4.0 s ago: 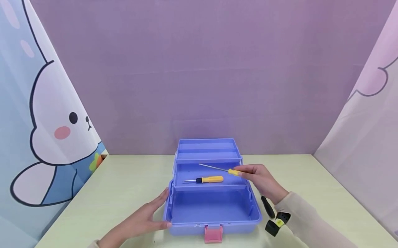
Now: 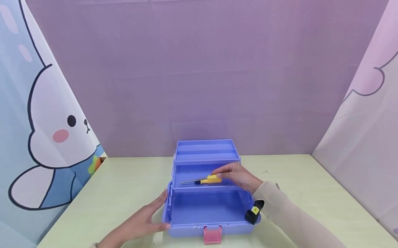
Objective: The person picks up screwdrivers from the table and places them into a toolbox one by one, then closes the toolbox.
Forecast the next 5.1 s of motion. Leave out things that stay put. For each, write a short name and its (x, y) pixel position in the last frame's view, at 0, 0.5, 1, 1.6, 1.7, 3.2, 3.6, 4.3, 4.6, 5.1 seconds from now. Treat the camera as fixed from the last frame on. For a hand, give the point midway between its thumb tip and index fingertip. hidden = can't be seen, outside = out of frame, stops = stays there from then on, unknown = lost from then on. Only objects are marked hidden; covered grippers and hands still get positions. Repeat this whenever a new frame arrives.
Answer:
right hand: (214, 175) (214, 176) (214, 177) (213, 178) (213, 178) (214, 182) (214, 181) (225, 176) (235, 177) (252, 190)

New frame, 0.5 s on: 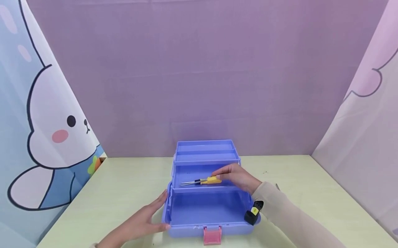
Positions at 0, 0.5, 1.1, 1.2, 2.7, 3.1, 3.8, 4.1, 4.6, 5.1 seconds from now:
right hand: (214, 176) (213, 177) (212, 178) (212, 179) (214, 183) (214, 182) (224, 176) (235, 177) (251, 191) (260, 201)

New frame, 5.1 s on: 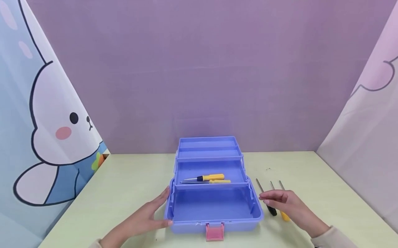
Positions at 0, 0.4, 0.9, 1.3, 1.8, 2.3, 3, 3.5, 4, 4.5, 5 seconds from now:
black screwdriver: (284, 188) (284, 188) (284, 188) (284, 188) (284, 188) (284, 188) (284, 188) (290, 203) (291, 203) (288, 201) (289, 200)
right hand: (262, 198) (270, 196) (282, 193) (290, 195) (293, 199) (290, 201) (291, 206) (291, 208) (291, 208) (294, 205) (297, 202)

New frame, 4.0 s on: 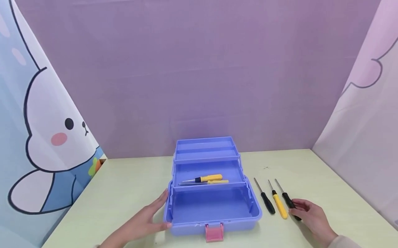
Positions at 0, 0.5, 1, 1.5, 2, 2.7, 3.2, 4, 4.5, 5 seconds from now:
black screwdriver: (287, 198) (284, 196) (285, 195) (284, 194) (278, 185) (265, 174) (259, 168) (252, 163) (240, 162) (234, 157)
right hand: (290, 205) (292, 203) (295, 200) (293, 197) (292, 191) (282, 180) (281, 176) (271, 172) (261, 170) (251, 167)

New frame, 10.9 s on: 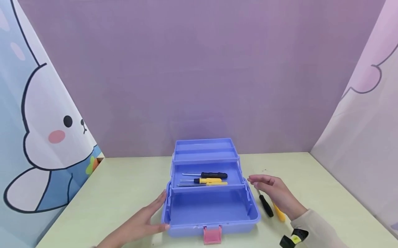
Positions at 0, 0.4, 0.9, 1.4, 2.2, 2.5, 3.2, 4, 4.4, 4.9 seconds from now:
yellow screwdriver with black collar: (278, 209) (278, 209) (278, 209) (278, 209) (278, 209) (276, 203) (275, 202) (274, 200) (274, 198) (271, 189)
right hand: (251, 181) (257, 182) (263, 189) (270, 193) (277, 205) (275, 206) (278, 206) (278, 202) (277, 200) (274, 192)

